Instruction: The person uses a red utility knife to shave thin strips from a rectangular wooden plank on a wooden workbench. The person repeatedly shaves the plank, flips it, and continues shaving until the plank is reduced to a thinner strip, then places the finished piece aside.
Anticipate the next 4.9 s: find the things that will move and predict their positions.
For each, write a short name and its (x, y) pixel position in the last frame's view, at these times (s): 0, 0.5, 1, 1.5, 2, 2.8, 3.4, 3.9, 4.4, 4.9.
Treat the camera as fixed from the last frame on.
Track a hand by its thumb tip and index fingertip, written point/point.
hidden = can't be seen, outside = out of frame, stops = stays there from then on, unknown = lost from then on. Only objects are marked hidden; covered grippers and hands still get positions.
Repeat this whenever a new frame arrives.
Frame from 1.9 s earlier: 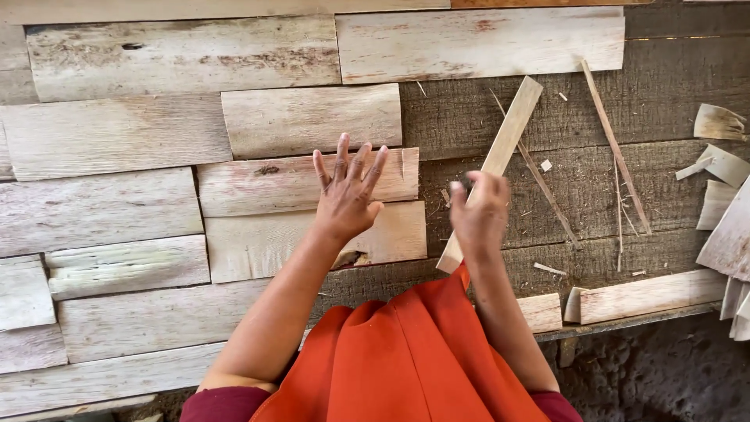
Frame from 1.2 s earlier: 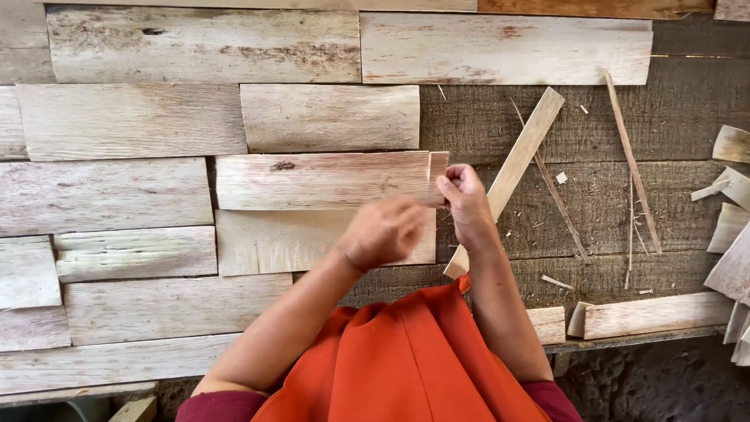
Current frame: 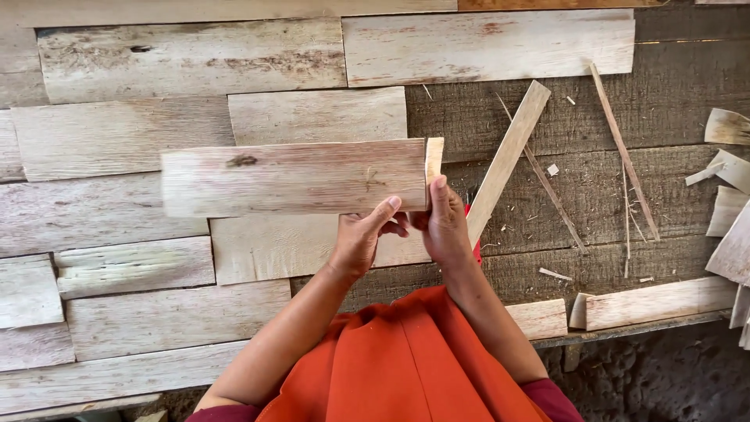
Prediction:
pinkish wood veneer plank with knot: (299, 178) (261, 184) (256, 214) (293, 183) (295, 182) (309, 188) (335, 209) (391, 220) (413, 203) (415, 207)
red utility knife: (473, 240) (473, 240) (473, 240) (473, 240) hidden hidden (525, 240) (619, 273) (644, 240) (637, 278)
flat wooden straightedge: (498, 175) (498, 175) (498, 175) (498, 175) (498, 175) (536, 185) (540, 197) (555, 217) stops
small rectangular veneer offcut: hidden hidden hidden (437, 163) (458, 160) (462, 191) (481, 216) (536, 232) (553, 202) (557, 200)
left hand: (399, 202)/(398, 197) (411, 198)/(402, 188) (408, 206)/(399, 197) (415, 196)/(407, 187) (434, 196)/(415, 175) (441, 197)/(426, 181) (458, 221)/(447, 208) (504, 234)/(501, 232) (518, 224)/(500, 214) (517, 219)/(504, 215)
right hand: (441, 178)/(416, 199) (415, 182)/(407, 199) (414, 194)/(415, 206) (434, 189)/(422, 196) (445, 184)/(436, 195) (472, 227)/(480, 218) (489, 249)/(506, 235) (523, 229)/(537, 224) (567, 218)/(554, 220) (558, 232)/(533, 221)

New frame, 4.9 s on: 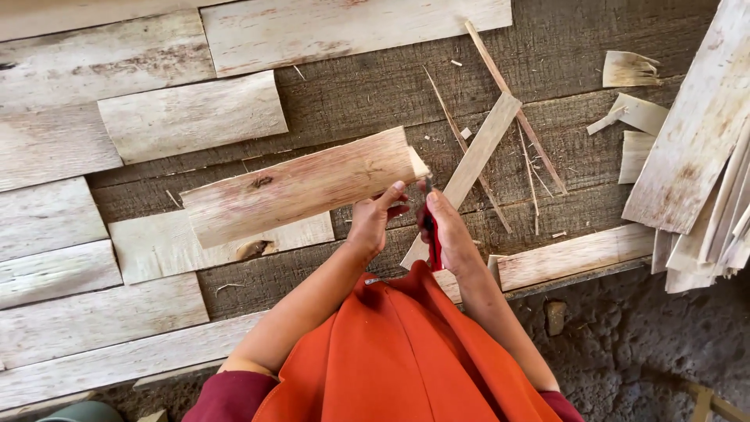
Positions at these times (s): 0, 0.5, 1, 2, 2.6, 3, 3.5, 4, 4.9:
pinkish wood veneer plank with knot: (300, 186) (312, 178) (320, 177) (318, 178) (320, 177) (317, 182) (332, 171) (384, 173) (271, 175)
red utility knife: (432, 229) (452, 197) (430, 183) (423, 174) (459, 186) (484, 194) (484, 194) (500, 189) (394, 181)
small rectangular veneer offcut: (418, 163) (425, 141) (433, 152) stops
left hand: (402, 187)/(397, 185) (406, 175)/(406, 180) (409, 166)/(401, 141) (413, 169)/(407, 129) (406, 175)/(406, 126) (398, 175)/(413, 135) (392, 187)/(374, 173) (429, 207)/(409, 194) (322, 187)/(312, 181)
right hand: (431, 195)/(417, 188) (441, 164)/(447, 168) (425, 191)/(432, 195) (429, 198)/(425, 193) (459, 176)/(472, 162) (406, 168)/(416, 158) (444, 190)/(447, 184) (480, 208)/(503, 190) (383, 175)/(391, 147)

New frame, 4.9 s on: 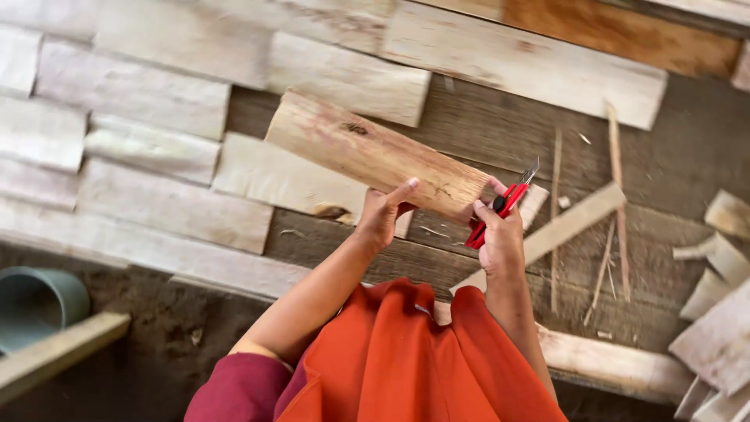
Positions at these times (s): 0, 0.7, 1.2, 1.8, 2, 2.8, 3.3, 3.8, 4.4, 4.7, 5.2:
pinkish wood veneer plank with knot: (377, 157) (330, 133) (326, 134) (320, 131) stops
red utility knife: (499, 212) (430, 163) (424, 158) (412, 151) (414, 151) (413, 142) (418, 142) (425, 158) (418, 201) stops
left hand: (418, 187)/(403, 179) (314, 152)/(304, 121) (318, 145)/(304, 113) (319, 145)/(307, 113) (320, 145)/(306, 113) (319, 147)/(305, 112) (349, 130)/(346, 96) (352, 132)/(347, 96) (364, 227)/(364, 192) stops
right hand: (476, 203)/(493, 183) (423, 165)/(436, 147) (419, 161)/(431, 144) (408, 157)/(417, 143) (408, 159)/(418, 144) (404, 157)/(410, 143) (406, 156)/(414, 141) (418, 166)/(420, 157) (406, 209)/(416, 206) stops

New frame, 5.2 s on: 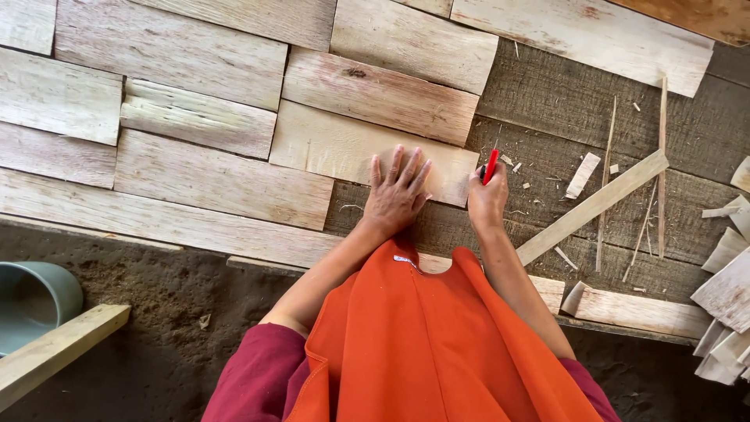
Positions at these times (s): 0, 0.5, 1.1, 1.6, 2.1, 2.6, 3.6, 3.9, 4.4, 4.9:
red utility knife: (490, 168) (492, 164) (499, 179) (417, 193) (524, 211) (616, 231) (643, 218) stops
flat wooden straightedge: (588, 210) (588, 210) (588, 210) (588, 210) (588, 210) (609, 196) (556, 149) stops
small rectangular veneer offcut: (582, 175) (582, 175) (582, 175) (582, 175) (582, 175) (582, 175) (582, 175) (587, 168) (590, 231) (579, 256)
long narrow wood strip: (662, 166) (662, 166) (662, 166) (662, 166) (662, 166) (662, 166) (662, 166) (662, 166) (658, 159) (706, 164)
thin pointed wood sliver: (605, 184) (605, 184) (605, 184) (605, 184) (605, 184) (605, 184) (605, 184) (611, 146) (688, 153) (725, 157)
left hand: (428, 197)/(431, 164) (428, 195)/(431, 162) (429, 198)/(430, 165) (404, 212)/(401, 181) (495, 224)/(502, 204) (569, 244)/(572, 207) (594, 191)/(582, 167) (577, 188)/(573, 173) (578, 240)/(578, 231) (564, 248)/(568, 247)
right hand: (474, 173)/(478, 175) (475, 173)/(481, 175) (476, 180)/(489, 185) (393, 200)/(408, 192) (509, 206)/(520, 215) (602, 236)/(620, 236) (615, 180)/(627, 171) (617, 175)/(620, 180) (656, 194)/(675, 192) (709, 199)/(717, 195)

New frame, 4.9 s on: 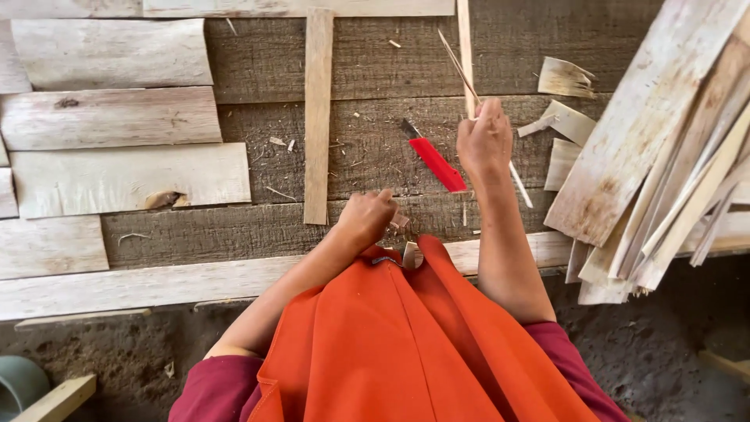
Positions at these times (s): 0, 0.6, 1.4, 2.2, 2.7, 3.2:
small rectangular veneer offcut: (398, 219) (423, 161) (748, 189) outside hidden hidden
long narrow wood strip: (470, 88) (443, 100) (726, 172) (740, 169) stops
thin pointed wood sliver: (462, 76) (482, 139) hidden hidden hidden hidden
long whitish veneer plank: (639, 111) (639, 111) (639, 111) (646, 92) (623, 85) (458, 70)
left hand: (381, 216)/(385, 214) (449, 168)/(443, 164) outside/(748, 187) (625, 179)/(639, 153) (549, 161)/(527, 141) (390, 149)/(396, 148)
right hand: (470, 125)/(477, 119) (452, 173)/(448, 158) (743, 200)/(748, 182) (629, 176)/(650, 170) (611, 158)/(627, 157) (442, 162)/(448, 142)

